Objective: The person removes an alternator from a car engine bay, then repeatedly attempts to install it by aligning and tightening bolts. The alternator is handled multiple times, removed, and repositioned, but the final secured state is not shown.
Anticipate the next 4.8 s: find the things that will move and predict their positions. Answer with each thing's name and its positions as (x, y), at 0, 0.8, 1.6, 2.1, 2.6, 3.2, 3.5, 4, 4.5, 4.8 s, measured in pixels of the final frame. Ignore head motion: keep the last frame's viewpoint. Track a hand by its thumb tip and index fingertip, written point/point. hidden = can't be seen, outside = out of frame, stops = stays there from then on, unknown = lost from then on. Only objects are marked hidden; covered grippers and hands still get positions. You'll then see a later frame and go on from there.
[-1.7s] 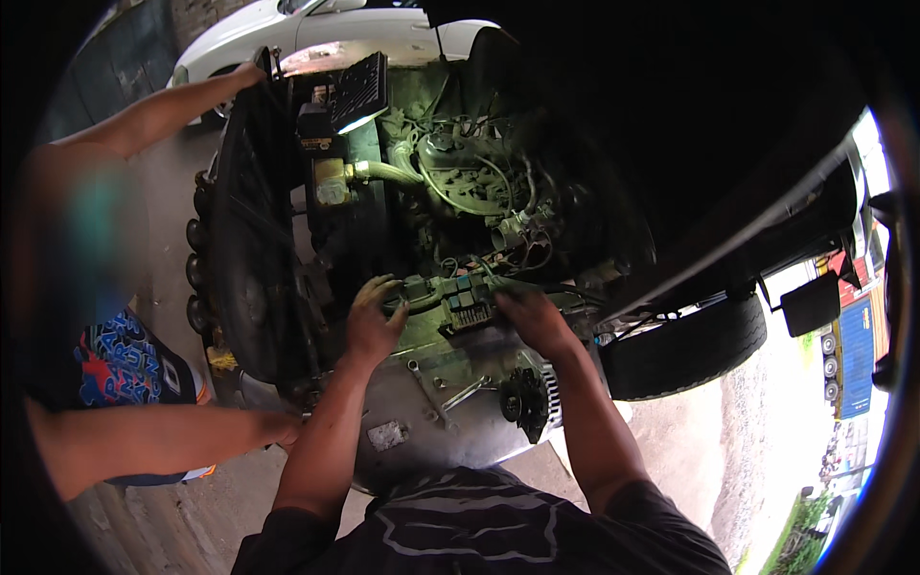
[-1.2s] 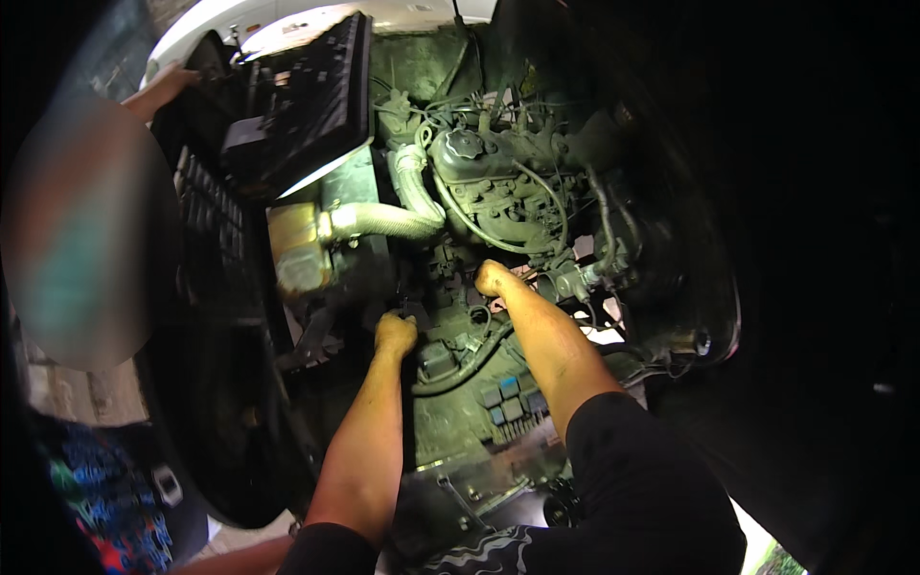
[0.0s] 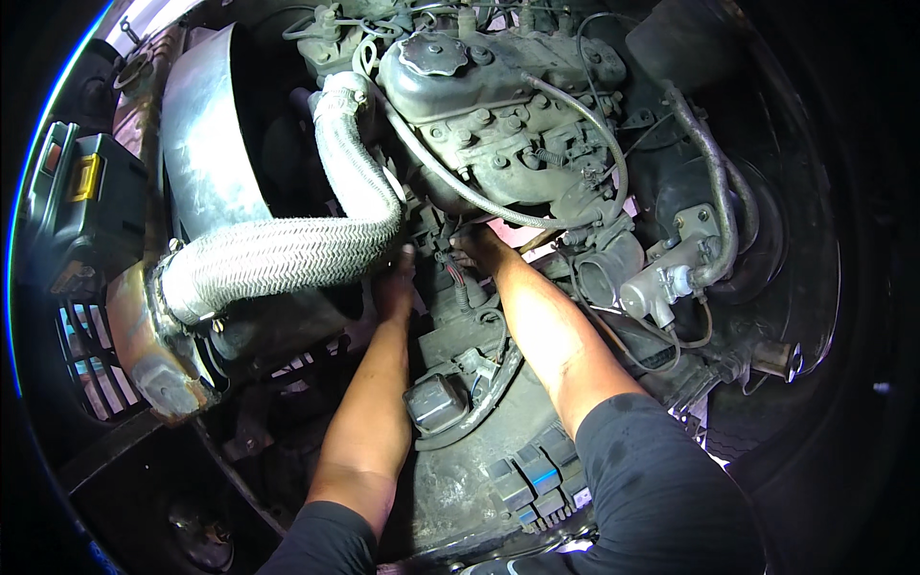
left hand: (410, 253)/(397, 251) (414, 270)/(408, 257) (447, 284)/(439, 278) (397, 264)/(392, 256) (413, 261)/(411, 258) (427, 263)/(426, 261) (422, 265)/(417, 269) (419, 262)/(400, 261) (424, 271)/(395, 261) (425, 271)/(396, 261)
right hand: (448, 235)/(449, 231) (493, 208)/(477, 211) (454, 244)/(448, 252) (489, 255)/(480, 237) (455, 258)/(465, 262) (454, 258)/(457, 256) (456, 263)/(456, 253) (448, 260)/(454, 255) (465, 257)/(464, 257) (458, 258)/(462, 257)

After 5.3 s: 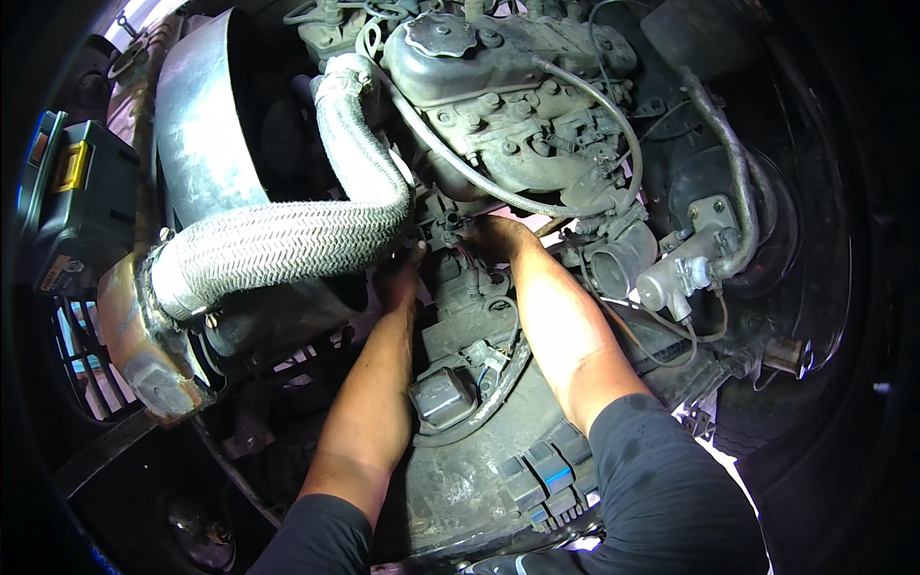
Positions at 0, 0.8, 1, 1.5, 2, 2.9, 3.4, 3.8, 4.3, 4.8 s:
left hand: (425, 252)/(402, 255) (427, 266)/(419, 262) (426, 267)/(417, 260) (434, 271)/(412, 260) (437, 264)/(413, 251) (438, 267)/(405, 250) (436, 268)/(409, 260) (430, 264)/(415, 258) (433, 271)/(409, 261) (408, 256)/(403, 253)
right hand: (470, 247)/(475, 246) (495, 196)/(484, 197) (490, 197)/(478, 199) (473, 212)/(471, 206) (471, 229)/(465, 211) (462, 238)/(457, 233) (470, 217)/(460, 231) (466, 221)/(457, 231) (467, 219)/(459, 226) (464, 223)/(454, 232)

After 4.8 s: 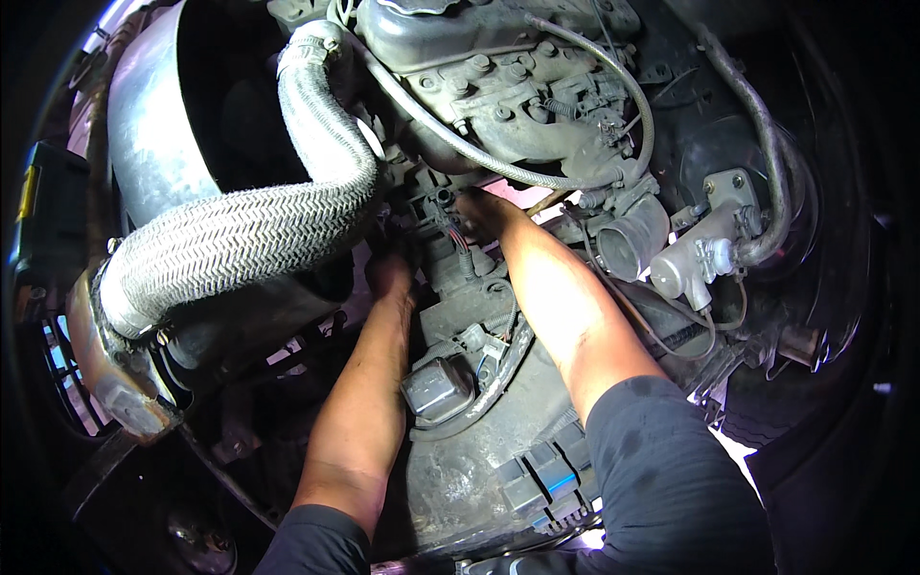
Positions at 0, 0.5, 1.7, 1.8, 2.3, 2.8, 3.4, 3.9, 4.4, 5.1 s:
silver alternator with black pulley: hidden hidden hidden hidden hidden hidden hidden (634, 539) (634, 539) (626, 486)
left hand: (400, 234)/(395, 232) (398, 233)/(402, 233) (388, 227)/(390, 226) (392, 229)/(392, 229) (395, 232)/(394, 224) (392, 228)/(401, 231) (385, 230)/(397, 235) (429, 273)/(413, 274) outside (619, 483)/(596, 457)
right hand: (459, 197)/(448, 207) (450, 215)/(466, 211) (452, 225)/(466, 225) (441, 232)/(458, 230) (430, 207)/(442, 219) (437, 230)/(451, 228) (442, 234)/(455, 235) (496, 230)/(505, 230) outside (685, 480)/(670, 448)

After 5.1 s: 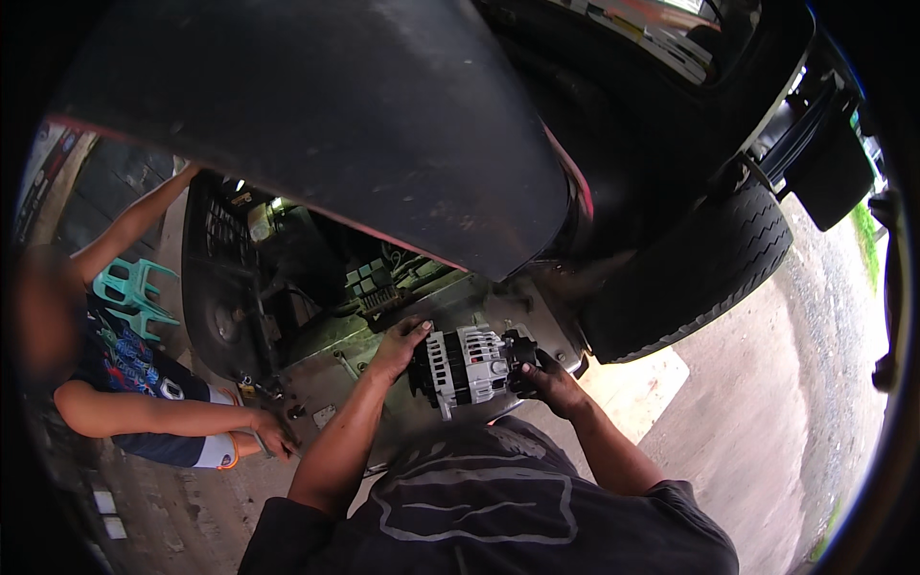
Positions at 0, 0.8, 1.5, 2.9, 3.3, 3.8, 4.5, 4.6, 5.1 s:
silver alternator with black pulley: (467, 367) (473, 368) (475, 358) (498, 377) (498, 376) (497, 375) (492, 379) (493, 378) (485, 377)
small metal wrench: (375, 372) (375, 372) hidden (479, 332) (459, 318) (434, 321) (441, 327) (479, 326) (459, 328)
left hand: (427, 322)/(428, 325) (385, 402)/(369, 396) (369, 374)/(374, 362) (468, 392)/(437, 345) (468, 404)/(437, 350) (468, 404)/(437, 353) (465, 412)/(433, 358) (464, 413)/(434, 360) (460, 409)/(425, 356)
right hand: (524, 366)/(517, 352) (546, 339)/(555, 304) (409, 406)/(405, 369) (499, 358)/(494, 347) (493, 356)/(481, 335) (485, 360)/(466, 341) (498, 352)/(478, 337) (514, 341)/(496, 325) (528, 328)/(522, 317)

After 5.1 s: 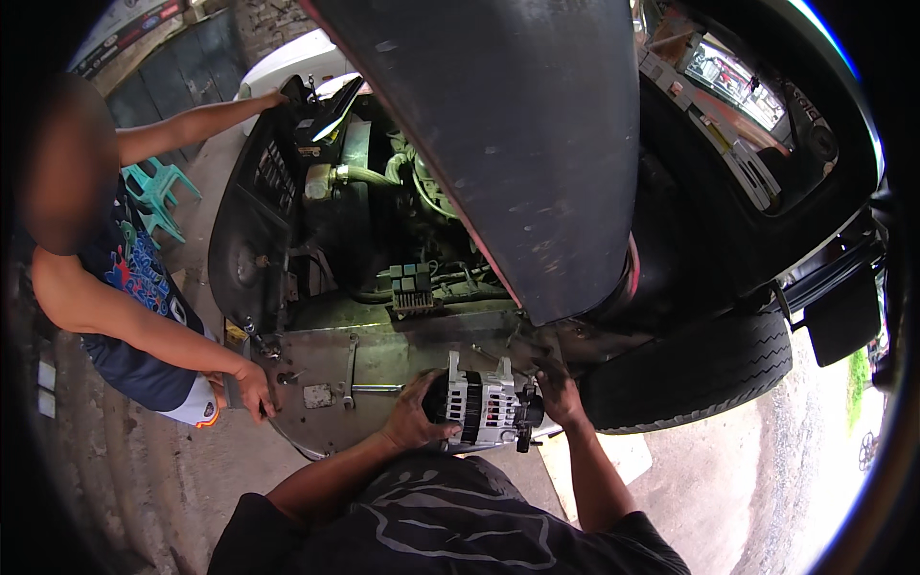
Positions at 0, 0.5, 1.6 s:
silver alternator with black pulley: (483, 407) (481, 404) (354, 278)
left hand: (460, 430)/(443, 370) (441, 376)/(450, 361) (312, 286)/(340, 276)
right hand: (541, 376)/(537, 363) (532, 410)/(523, 391) (390, 218)/(391, 220)

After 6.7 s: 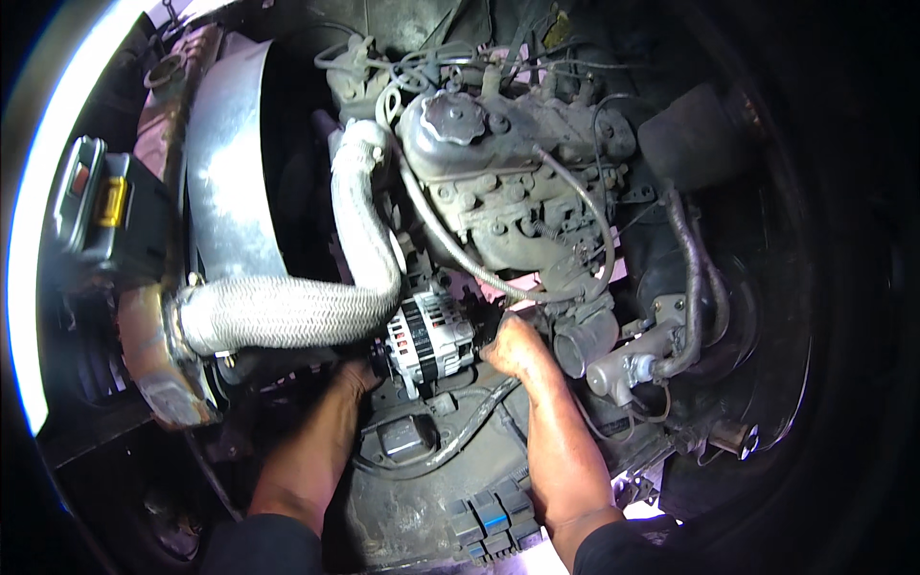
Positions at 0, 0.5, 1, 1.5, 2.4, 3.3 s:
silver alternator with black pulley: (430, 338) (435, 336) (443, 326) (438, 320) (433, 306) (428, 305)
right hand: (490, 347)/(493, 330) (487, 344)/(506, 332) (489, 332)/(506, 309) (492, 310)/(501, 285) (492, 300)/(493, 276) (486, 291)/(489, 276)

